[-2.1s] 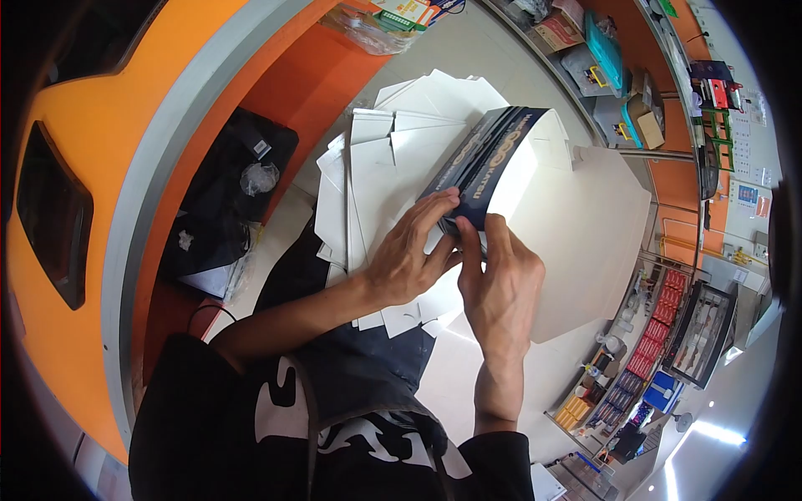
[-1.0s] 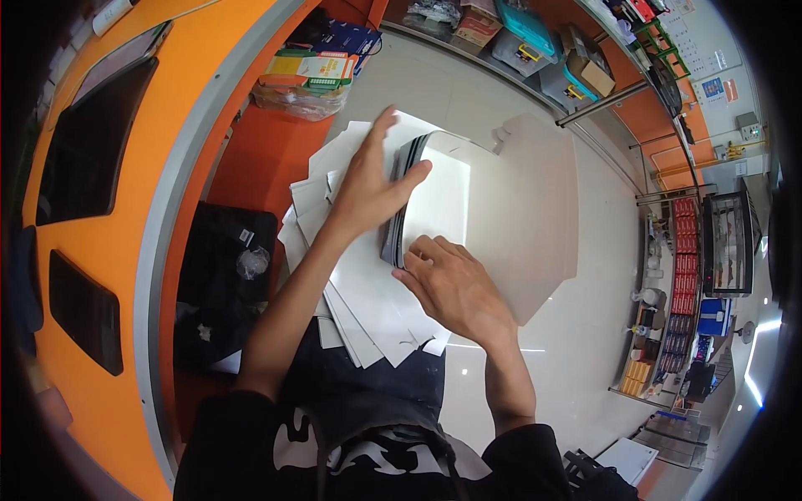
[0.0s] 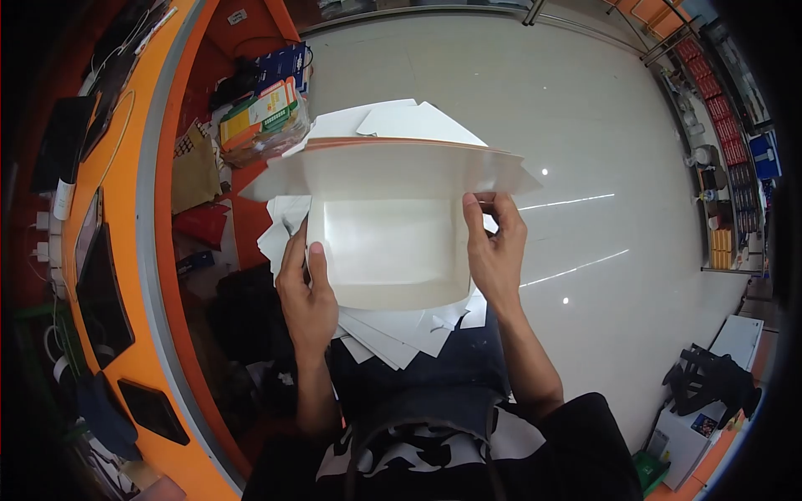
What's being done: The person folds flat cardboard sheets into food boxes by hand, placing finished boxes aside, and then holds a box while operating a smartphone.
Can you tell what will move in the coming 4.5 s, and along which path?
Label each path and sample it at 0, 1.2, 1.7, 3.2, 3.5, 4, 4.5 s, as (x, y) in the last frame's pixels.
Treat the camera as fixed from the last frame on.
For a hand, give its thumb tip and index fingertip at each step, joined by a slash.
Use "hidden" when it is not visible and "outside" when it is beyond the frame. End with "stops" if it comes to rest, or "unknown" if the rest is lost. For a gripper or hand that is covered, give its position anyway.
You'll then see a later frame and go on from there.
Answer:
stack of nested blue-and-white food boxes: (391, 225) (376, 228) (367, 224) (373, 193) (379, 125) (398, 132) (398, 142)
left hand: (316, 243)/(310, 218) (281, 243)/(305, 221) (274, 235)/(289, 211) (285, 209)/(300, 188) (283, 141)/(322, 142) (319, 149)/(336, 140) (312, 163)/(316, 143)
right hand: (467, 198)/(469, 201) (458, 181)/(453, 189) (439, 208)/(442, 180) (469, 160)/(453, 156) (475, 109)/(456, 112) (492, 128)/(474, 117) (496, 133)/(474, 127)

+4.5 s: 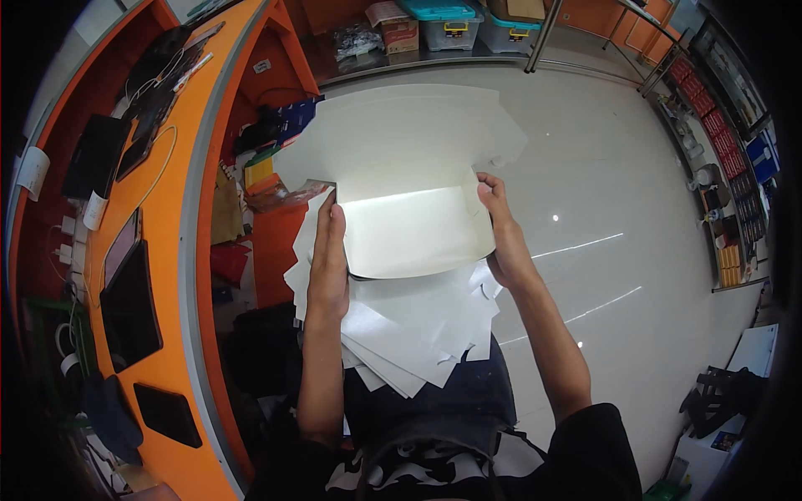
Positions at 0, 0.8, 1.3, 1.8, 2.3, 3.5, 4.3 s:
stack of nested blue-and-white food boxes: (407, 194) (457, 207) (565, 238) (532, 270) (525, 268) hidden (517, 276)
left hand: (337, 209)/(340, 193) (409, 211)/(395, 184) (470, 288)/(484, 210) (444, 349)/(497, 256) (476, 306)/(512, 236) (361, 297)/(327, 267) (382, 255)/(369, 231)
right hand: (486, 183)/(471, 179) (535, 216)/(521, 203) (554, 268)/(559, 260) (526, 300)/(531, 293) (524, 297)/(528, 304) (484, 265)/(499, 240) (498, 274)/(502, 283)

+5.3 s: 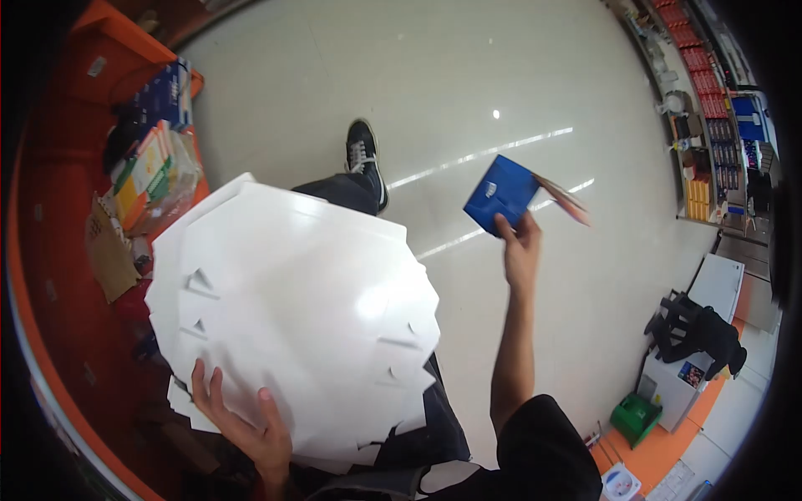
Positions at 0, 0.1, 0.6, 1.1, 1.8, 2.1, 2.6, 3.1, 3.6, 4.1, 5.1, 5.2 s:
stack of nested blue-and-white food boxes: (511, 197) (543, 200) (393, 282) (286, 306) (304, 300) (307, 298) (311, 295) (316, 293) (317, 298) (329, 288) (303, 299) (322, 310)
left hand: (255, 393)/(213, 369) (268, 429)/(215, 400) outside/(212, 462) outside/(193, 465) (230, 489)/(203, 453) (237, 495)/(200, 452) (236, 497)/(205, 452) outside/(202, 456) (240, 498)/(203, 455) outside/(208, 450) (233, 473)/(217, 413) (234, 485)/(216, 415)
right hand: (496, 217)/(500, 204) (536, 264)/(541, 238) outside outside outside/(228, 492) outside/(234, 490) outside/(242, 488) (282, 500)/(255, 484) outside/(252, 485) outside/(265, 498) (360, 485)/(365, 476) (371, 446)/(368, 412)

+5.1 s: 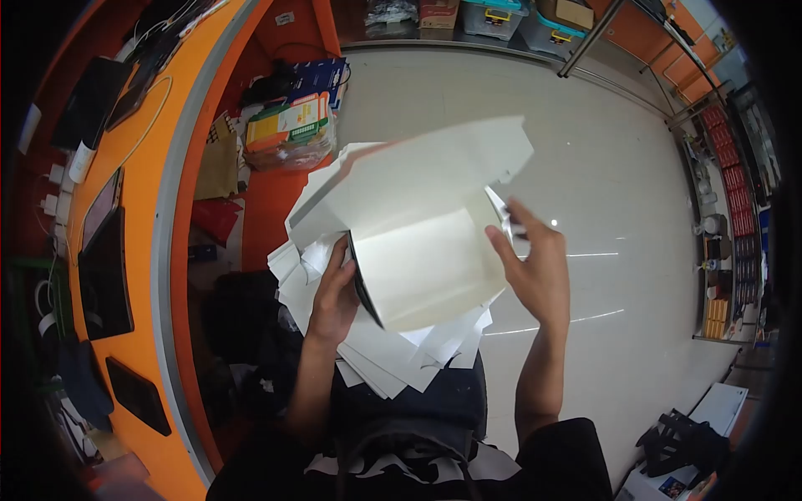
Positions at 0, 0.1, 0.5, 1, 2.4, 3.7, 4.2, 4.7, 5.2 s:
stack of nested blue-and-white food boxes: (414, 232) (421, 246) (405, 253) (435, 277) (507, 269) hidden hidden hidden hidden
single foldable cardboard box sheet: hidden hidden hidden hidden (423, 251) (344, 224) (364, 213) (344, 203) (392, 242)
left hand: (351, 260)/(355, 230) (349, 265)/(354, 230) (329, 229)/(317, 202) (410, 235)/(396, 216) (343, 260)/(325, 225) (276, 316)/(272, 284) (301, 327)/(323, 268) (312, 273)/(335, 255) (349, 296)/(367, 289)
right hand: (498, 225)/(511, 201) (497, 228)/(496, 216) (503, 251)/(507, 239) (532, 256)/(527, 229) (530, 287)/(535, 289) (434, 292)/(460, 246) (433, 279)/(449, 242) (491, 330)/(492, 257) (488, 270)/(514, 227)

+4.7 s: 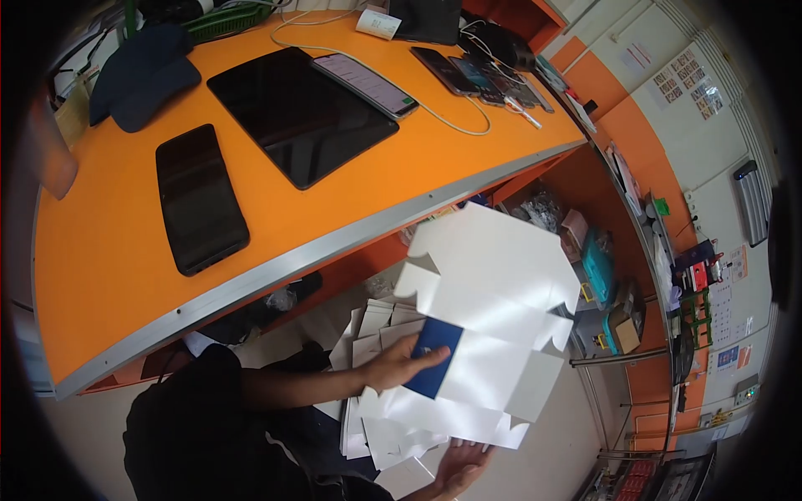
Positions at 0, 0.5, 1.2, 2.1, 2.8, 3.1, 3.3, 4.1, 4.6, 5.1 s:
single foldable cardboard box sheet: (479, 332) (457, 369) (457, 363) (490, 360) (504, 361) (498, 361) (500, 372) (452, 340) (462, 345) (472, 348)
left hand: (449, 350)/(453, 350) (435, 377)/(425, 378) (484, 394)/(489, 396) (492, 430)/(498, 423) (491, 448)/(485, 449) (479, 425)/(501, 394) (451, 378)/(460, 327) (449, 377)/(448, 365) (452, 392)/(446, 356) (440, 398)/(445, 361)
right hand: (484, 459)/(506, 427) (490, 431)/(513, 423) (466, 457)/(487, 437) (465, 451)/(490, 438) (483, 464)/(507, 441) (519, 463)/(514, 441) (524, 457)/(518, 432) (425, 417)/(435, 410) (423, 414)/(427, 404) (425, 410)/(426, 414)

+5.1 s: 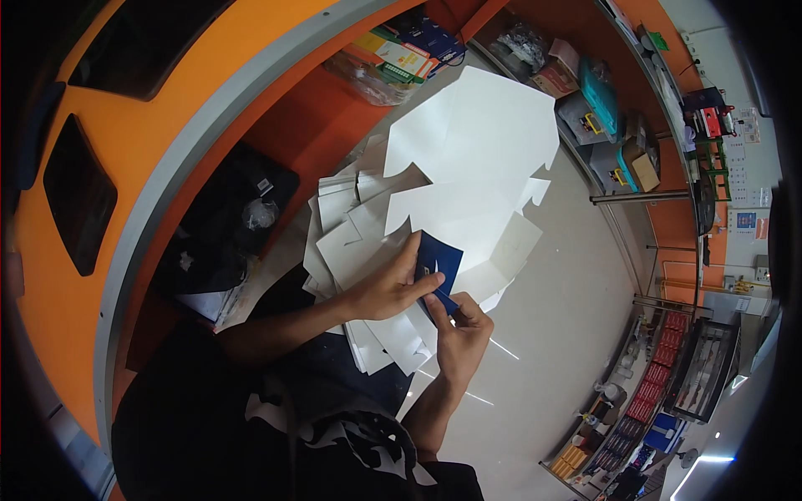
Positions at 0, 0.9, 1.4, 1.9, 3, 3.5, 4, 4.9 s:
single foldable cardboard box sheet: (470, 200) (472, 210) (511, 261) (504, 269) (413, 258) (404, 233) (406, 220) (396, 239)
left hand: (442, 278)/(439, 226) (456, 309)/(433, 227) (450, 309)/(446, 221) (449, 299)/(437, 213) (443, 351)/(455, 300) (428, 302)/(437, 278) (429, 299)/(438, 265) (432, 300)/(442, 265)
right hand: (431, 297)/(434, 301) (451, 313)/(493, 275) (485, 285)/(496, 278) (457, 288)/(473, 281) (491, 257)/(487, 251) (476, 264)/(473, 258) (467, 265)/(470, 259) (703, 291)/(764, 263)

